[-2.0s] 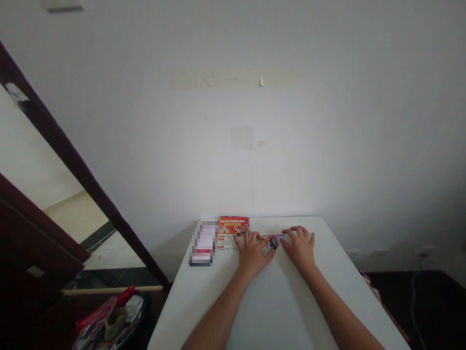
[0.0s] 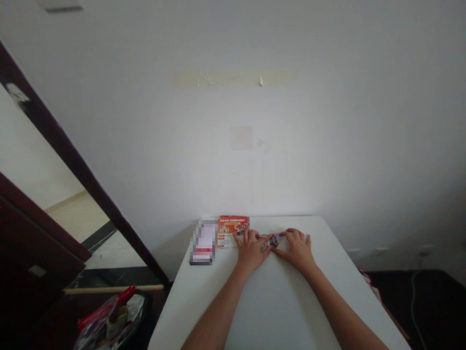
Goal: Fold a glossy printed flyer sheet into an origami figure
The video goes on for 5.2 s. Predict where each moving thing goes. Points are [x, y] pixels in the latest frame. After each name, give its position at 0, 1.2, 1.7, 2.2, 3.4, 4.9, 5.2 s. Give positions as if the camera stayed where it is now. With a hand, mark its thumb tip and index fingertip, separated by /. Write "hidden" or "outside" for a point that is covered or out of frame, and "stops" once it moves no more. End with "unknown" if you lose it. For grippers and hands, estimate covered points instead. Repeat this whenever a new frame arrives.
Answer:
right hand: [276, 248]/[281, 235] [280, 244]/[280, 235] [280, 248]/[277, 248] [283, 240]/[282, 240] [285, 234]/[285, 233] [276, 249]/[284, 232] [281, 243]/[284, 232]

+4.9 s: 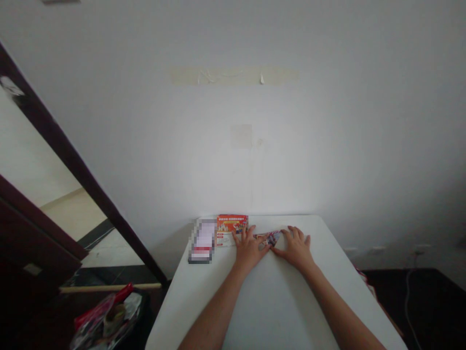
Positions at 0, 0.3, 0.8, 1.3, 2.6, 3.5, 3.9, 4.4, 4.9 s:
folded colorful flyer origami: [270, 239] [270, 239] [270, 239] [270, 239] [271, 241] [276, 231] [272, 243] [268, 246] [268, 244]
right hand: [274, 248]/[282, 231] [279, 242]/[282, 231] [277, 247]/[274, 247] [280, 240]/[279, 240] [280, 237]/[279, 227] [278, 239]/[282, 242] [274, 244]/[276, 245] [273, 246]/[273, 243] [276, 241]/[276, 240]

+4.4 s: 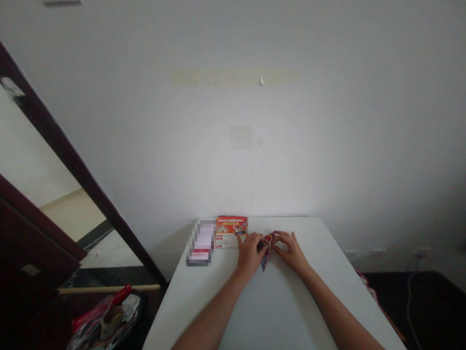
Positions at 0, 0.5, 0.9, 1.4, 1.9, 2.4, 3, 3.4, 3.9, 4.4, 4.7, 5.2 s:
left hand: [266, 246]/[266, 242] [271, 257]/[267, 243] [268, 248]/[264, 238] [270, 255]/[265, 238] [268, 248]/[265, 235] [268, 248]/[266, 233] [262, 248]/[266, 233] [259, 245]/[265, 237] [264, 245]/[263, 241] [265, 250]/[263, 239] stops
right hand: [273, 247]/[272, 245] [276, 243]/[276, 241] [276, 242]/[280, 236] [275, 242]/[278, 226] [274, 243]/[275, 226] [274, 243]/[275, 227] [279, 241]/[274, 231] [280, 242]/[272, 233] [281, 247]/[268, 242] [282, 249]/[268, 244] [280, 250]/[268, 244] [278, 250]/[269, 244]

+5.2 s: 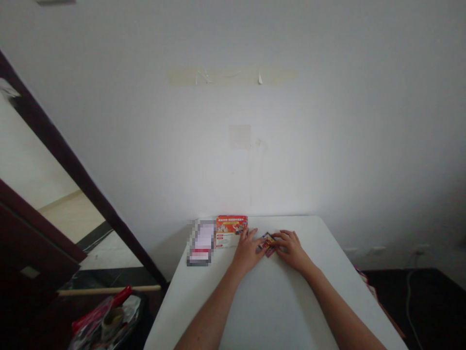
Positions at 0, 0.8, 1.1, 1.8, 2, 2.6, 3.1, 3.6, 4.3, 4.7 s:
right hand: [278, 249]/[269, 244] [275, 246]/[272, 239] [275, 246]/[272, 239] [275, 247]/[269, 235] [276, 247]/[268, 234] [278, 248]/[275, 241] [283, 248]/[279, 244] [272, 245]/[269, 236] stops

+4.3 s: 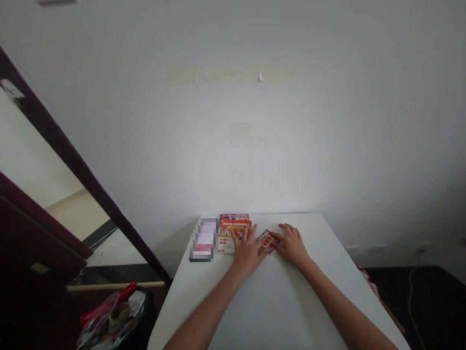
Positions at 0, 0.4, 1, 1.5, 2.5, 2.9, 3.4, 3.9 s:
left hand: [269, 249]/[269, 235] [268, 248]/[266, 233] [266, 246]/[263, 233] [266, 245]/[264, 233] [261, 252]/[261, 239] [259, 253]/[259, 241] [258, 259]/[259, 246] [264, 240]/[265, 232]

